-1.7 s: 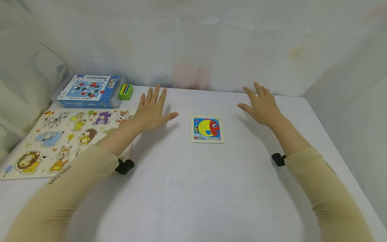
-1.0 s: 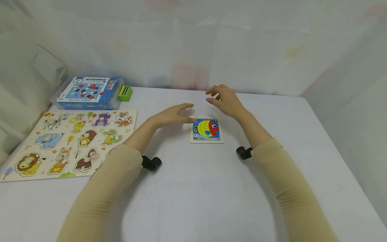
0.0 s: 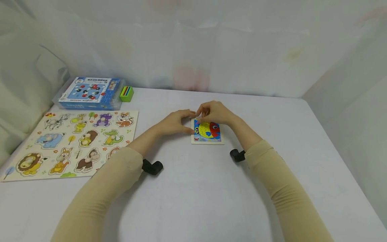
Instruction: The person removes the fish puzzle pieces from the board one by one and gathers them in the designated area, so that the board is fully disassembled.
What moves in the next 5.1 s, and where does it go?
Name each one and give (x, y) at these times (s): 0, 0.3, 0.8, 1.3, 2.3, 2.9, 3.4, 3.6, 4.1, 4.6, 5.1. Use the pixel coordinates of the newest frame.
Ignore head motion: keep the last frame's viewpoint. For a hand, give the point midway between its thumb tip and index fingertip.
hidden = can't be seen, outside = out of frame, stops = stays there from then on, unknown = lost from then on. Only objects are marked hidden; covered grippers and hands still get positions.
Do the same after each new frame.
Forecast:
blue corner puzzle piece: (198, 123) (198, 123) (198, 123) (198, 123) (198, 123) (198, 122) (199, 122) (198, 122) (201, 117) (221, 110) (236, 110)
right hand: (194, 119) (193, 122) (192, 122) (192, 123) (192, 122) (194, 118) (193, 119) (193, 118) (197, 112) (216, 106) (231, 105)

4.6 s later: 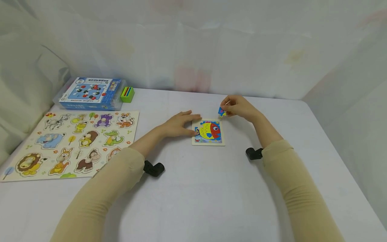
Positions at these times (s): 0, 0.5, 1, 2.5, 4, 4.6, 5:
blue corner puzzle piece: (222, 112) (237, 111) (238, 114) (237, 116) hidden (238, 114) (238, 114)
right hand: (217, 107) (232, 107) (233, 110) (235, 110) (201, 121) (201, 124) (200, 125)

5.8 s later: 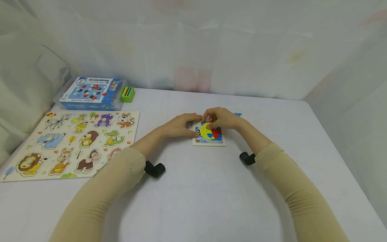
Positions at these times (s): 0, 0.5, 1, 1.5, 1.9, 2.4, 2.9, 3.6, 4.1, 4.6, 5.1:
yellow and blue puzzle piece: (206, 124) (206, 124) (207, 124) (207, 124) (208, 123) (215, 116) (237, 114) (249, 116) stops
right hand: (201, 125) (201, 125) (202, 123) (203, 123) (203, 121) (212, 112) (235, 109) (246, 112) (246, 112) (247, 113) (246, 109)

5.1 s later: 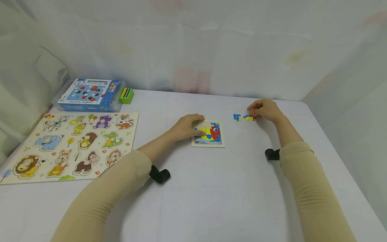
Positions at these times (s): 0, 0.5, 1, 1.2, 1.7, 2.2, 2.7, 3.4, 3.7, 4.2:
right hand: (245, 110) (231, 105) (214, 114) (212, 117) (210, 125) stops

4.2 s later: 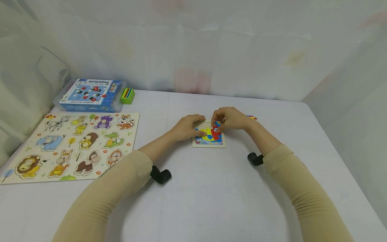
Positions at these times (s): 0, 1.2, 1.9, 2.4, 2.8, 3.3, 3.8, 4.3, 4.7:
red and blue fish-eye puzzle piece: (216, 126) (237, 111) (260, 115) (263, 118) stops
right hand: (210, 128) (233, 109) (256, 112) (258, 116) (259, 116) (259, 117) (256, 111) (230, 112) (209, 119)

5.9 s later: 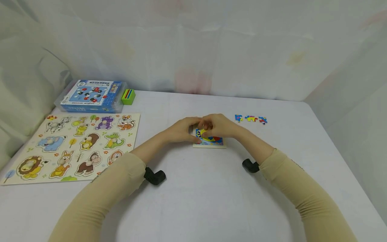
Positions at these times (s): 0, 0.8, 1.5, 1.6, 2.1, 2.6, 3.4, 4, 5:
fish-tail puzzle piece: (200, 133) (200, 133) (200, 133) (200, 133) (200, 133) (200, 133) (200, 132) (201, 130) (227, 118)
right hand: (197, 133) (196, 134) (197, 133) (196, 133) (196, 133) (197, 131) (197, 130) (197, 126) (223, 115)

